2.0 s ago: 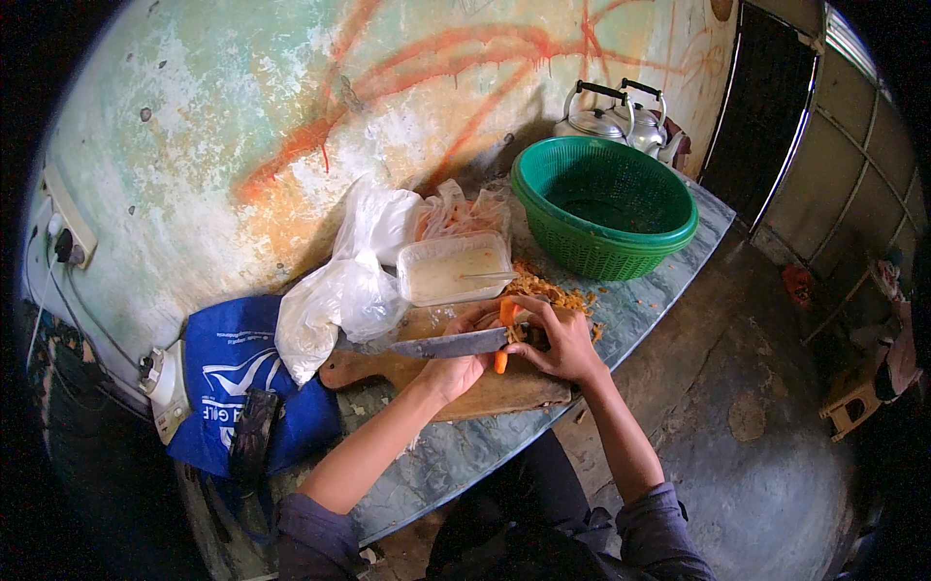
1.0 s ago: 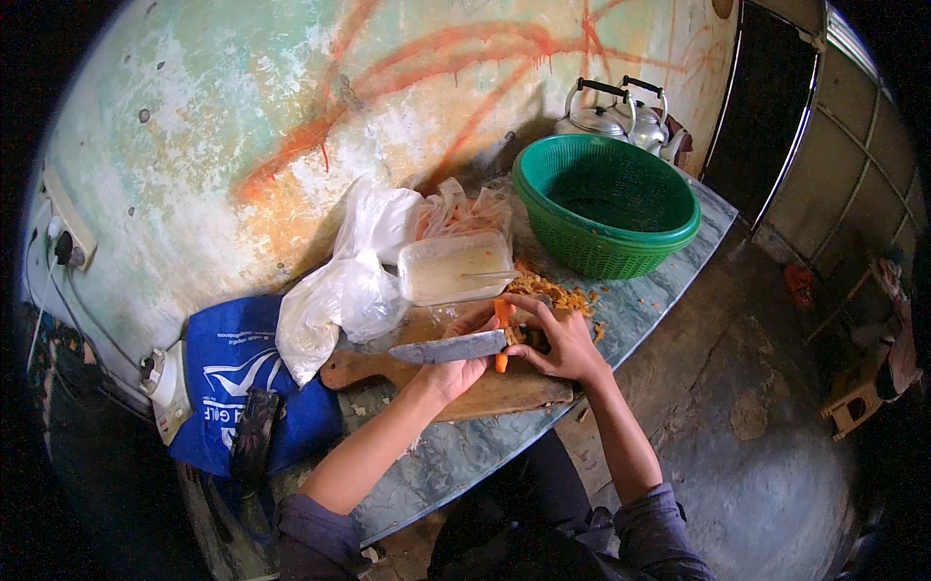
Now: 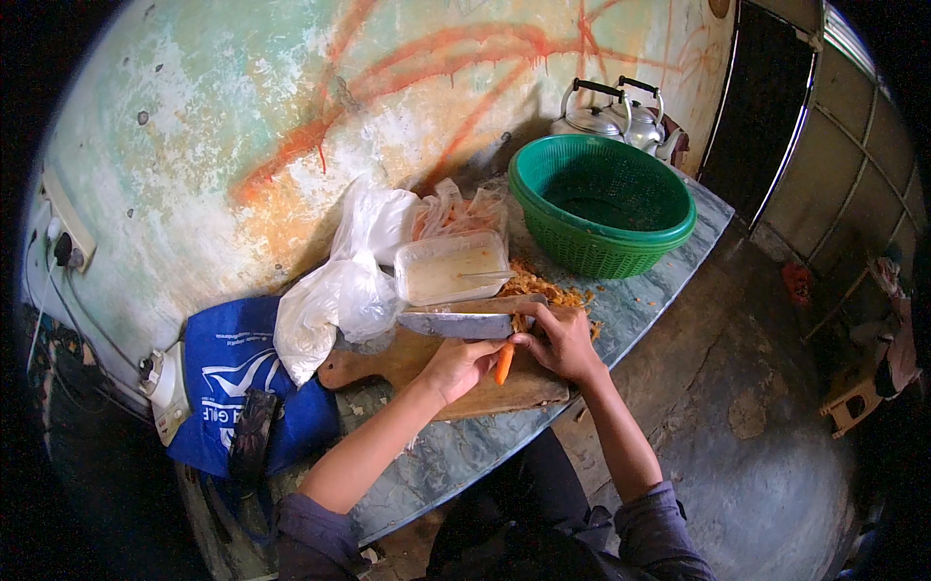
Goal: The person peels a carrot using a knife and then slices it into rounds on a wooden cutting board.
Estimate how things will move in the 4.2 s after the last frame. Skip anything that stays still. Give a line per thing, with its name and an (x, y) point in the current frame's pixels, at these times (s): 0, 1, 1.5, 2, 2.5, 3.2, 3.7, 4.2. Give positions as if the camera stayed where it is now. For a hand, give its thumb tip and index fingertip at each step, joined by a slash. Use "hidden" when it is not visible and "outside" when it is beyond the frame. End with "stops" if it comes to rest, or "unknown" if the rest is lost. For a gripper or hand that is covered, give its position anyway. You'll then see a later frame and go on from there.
kitchen knife with dark handle: (486, 325) (479, 337) (484, 332) (488, 315) (477, 343) (476, 345) (484, 311) (519, 286)
orange carrot: (508, 350) (505, 334) (508, 345) (510, 346) (493, 317) (499, 322) (494, 330) (506, 332)
left hand: (497, 335)/(505, 316) (487, 322)/(499, 303) (497, 335)/(505, 315) (493, 323)/(497, 300) (482, 317)/(488, 285) (489, 325)/(492, 292) (483, 319)/(489, 295) (495, 320)/(499, 298)
right hand: (508, 345)/(517, 306) (502, 348)/(512, 289) (510, 343)/(519, 303) (512, 335)/(519, 299) (503, 352)/(508, 293) (503, 353)/(511, 309) (511, 329)/(523, 297) (541, 306)/(568, 295)

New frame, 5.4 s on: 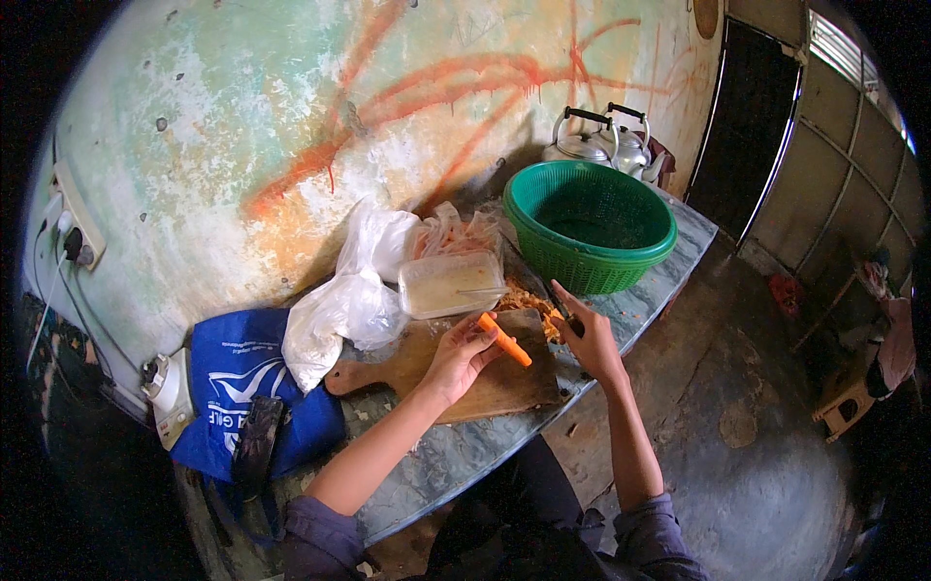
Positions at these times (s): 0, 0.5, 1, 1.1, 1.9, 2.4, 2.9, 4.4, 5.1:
kitchen knife with dark handle: (550, 302) (549, 314) (502, 317) (509, 313) (487, 357) (489, 354) (485, 351) (480, 351) (486, 338)
orange carrot: (505, 341) (505, 337) (488, 330) (498, 327) (501, 325) (502, 325) (504, 330) (497, 327) (505, 336)
right hand: (554, 326)/(559, 292) (556, 327)/(561, 305) (527, 346)/(532, 313) (529, 343)/(535, 313) (519, 369)/(519, 313) (518, 369)/(517, 312) (514, 367)/(515, 319) (508, 367)/(511, 308) (510, 359)/(519, 312)

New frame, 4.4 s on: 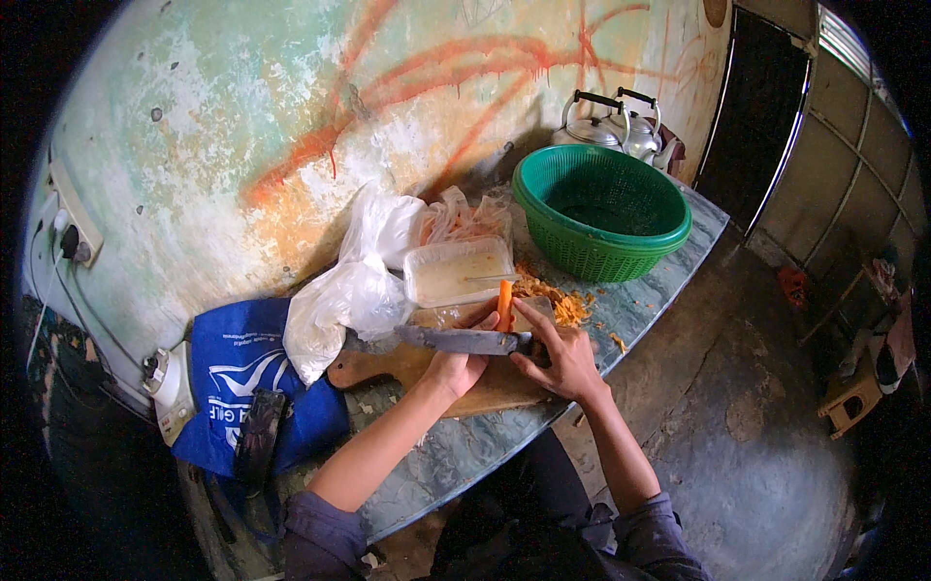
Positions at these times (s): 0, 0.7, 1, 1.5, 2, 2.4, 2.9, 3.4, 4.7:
kitchen knife with dark handle: (487, 341) (494, 328) (485, 342) (497, 331) (495, 336) (513, 317) (487, 345) (487, 344) (494, 333)
orange carrot: (505, 315) (513, 325) (510, 319) (517, 329) (513, 332) (521, 352) (512, 326) (514, 329) (516, 337)
left hand: (488, 315)/(497, 298) (497, 328)/(507, 306) (490, 322)/(503, 305) (503, 332)/(512, 310) (497, 334)/(508, 312) (515, 345)/(520, 324) (483, 323)/(504, 308) (494, 327)/(512, 312) (497, 340)/(517, 316)
right hand: (517, 358)/(520, 296) (518, 349)/(529, 300) (516, 356)/(528, 297) (520, 351)/(536, 288) (519, 355)/(535, 294) (531, 346)/(545, 302) (517, 362)/(531, 292) stops

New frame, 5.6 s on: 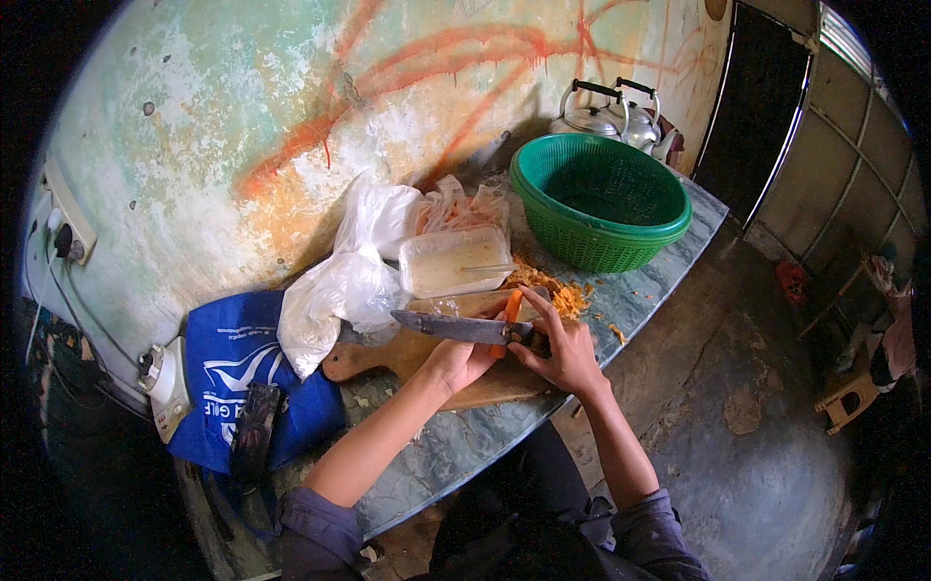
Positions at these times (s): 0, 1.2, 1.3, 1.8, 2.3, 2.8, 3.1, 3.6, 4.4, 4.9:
kitchen knife with dark handle: (483, 331) (521, 278) (526, 283) (541, 291) (540, 279) (532, 287) (502, 321) (494, 324) (507, 297) (499, 308)
left hand: (491, 317)/(507, 299) (507, 319)/(520, 305) (509, 320)/(522, 306) (508, 317)/(525, 304) (502, 314)/(517, 294) (504, 319)/(513, 295) (502, 321)/(511, 288) (501, 322)/(514, 294) (508, 322)/(517, 310) (508, 325)/(517, 294)
right hand: (513, 349)/(528, 283) (536, 303)/(561, 289) (541, 300)/(566, 295) (565, 285)/(578, 306) (568, 291)/(581, 289) (551, 318)/(564, 279) (536, 342)/(543, 288) (524, 347)/(532, 287) (532, 328)/(543, 287) (523, 336)/(535, 290)

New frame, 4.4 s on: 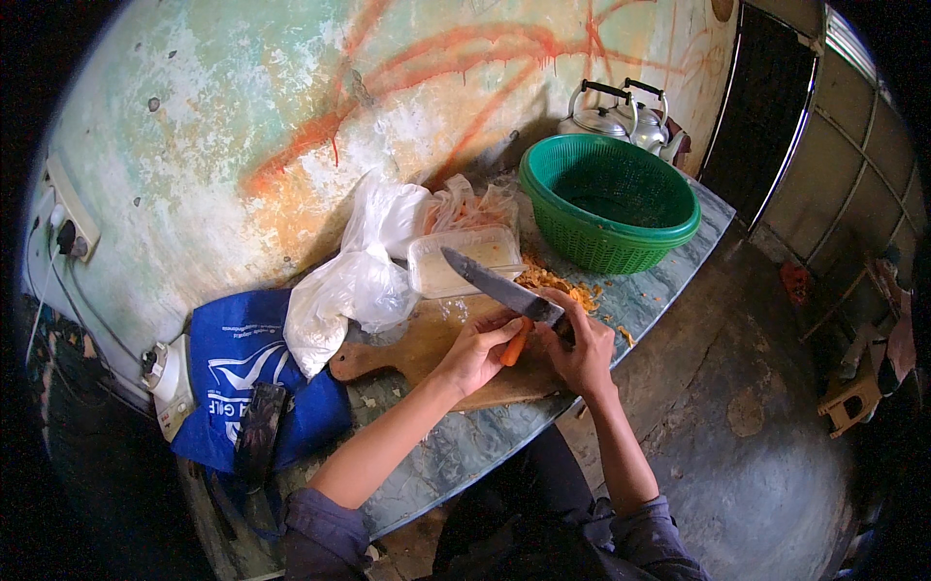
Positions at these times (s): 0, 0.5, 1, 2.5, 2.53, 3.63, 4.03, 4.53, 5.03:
kitchen knife with dark handle: (516, 298) (509, 309) (510, 308) (515, 293) (521, 289) (570, 297) (577, 348) (559, 389) (554, 380)
orange carrot: (518, 338) (518, 331) (519, 334) (517, 338) (516, 338) (524, 320) (519, 338) stops
left hand: (517, 323)/(526, 310) (517, 326)/(527, 294) (517, 332)/(527, 305) (521, 324)/(530, 310) (520, 320)/(529, 304) (526, 327)/(528, 298) (514, 344)/(509, 318) (508, 346)/(500, 340) (505, 349)/(499, 340)
right hand: (541, 329)/(553, 288) (532, 337)/(544, 291) (540, 334)/(546, 295) (544, 325)/(554, 297) (546, 322)/(556, 296) (580, 323)/(585, 299) (594, 383)/(584, 348) (590, 432)/(576, 387) (585, 427)/(572, 374)

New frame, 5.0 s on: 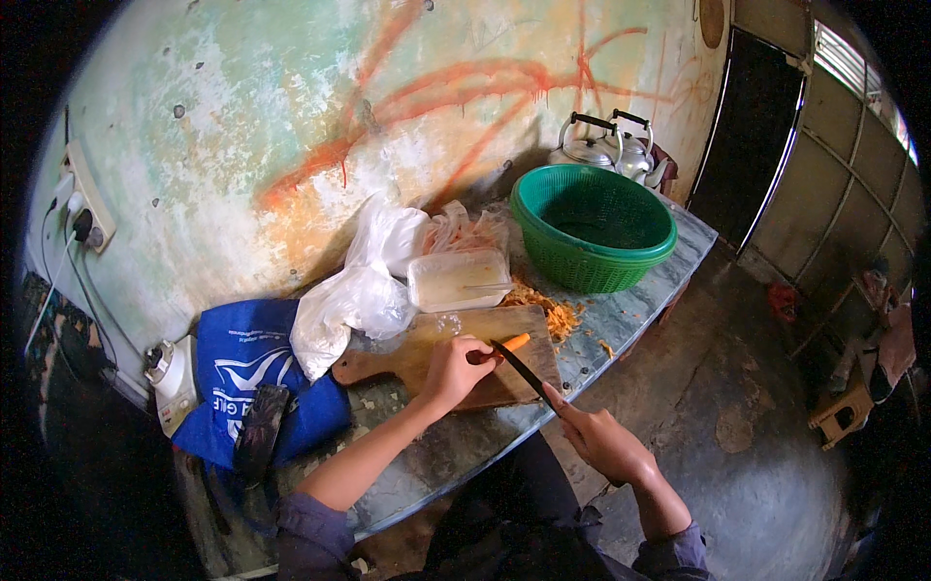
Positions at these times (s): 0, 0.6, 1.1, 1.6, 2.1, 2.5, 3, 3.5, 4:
kitchen knife with dark handle: (538, 386) (519, 371) (567, 354) (517, 394) (549, 376) (537, 396) (537, 396) (527, 388) (539, 395)
orange carrot: (503, 347) (503, 340) (516, 345) (498, 348) (480, 351) (483, 356) (482, 359) (482, 361) (481, 353)
left hand: (494, 360)/(488, 352) (493, 358)/(489, 349) (485, 333)/(483, 324) (481, 328)/(479, 320) (493, 354)/(488, 348) (491, 361)/(488, 350) (489, 359)/(487, 353) (493, 362)/(489, 354) (489, 354)/(484, 346)
right hand: (566, 429)/(554, 381) (546, 405)/(530, 366) (580, 383)/(575, 343) (536, 419)/(525, 384) (572, 427)/(571, 392) (558, 434)/(555, 400) (560, 436)/(555, 400) (549, 419)/(542, 390) (563, 430)/(566, 420)

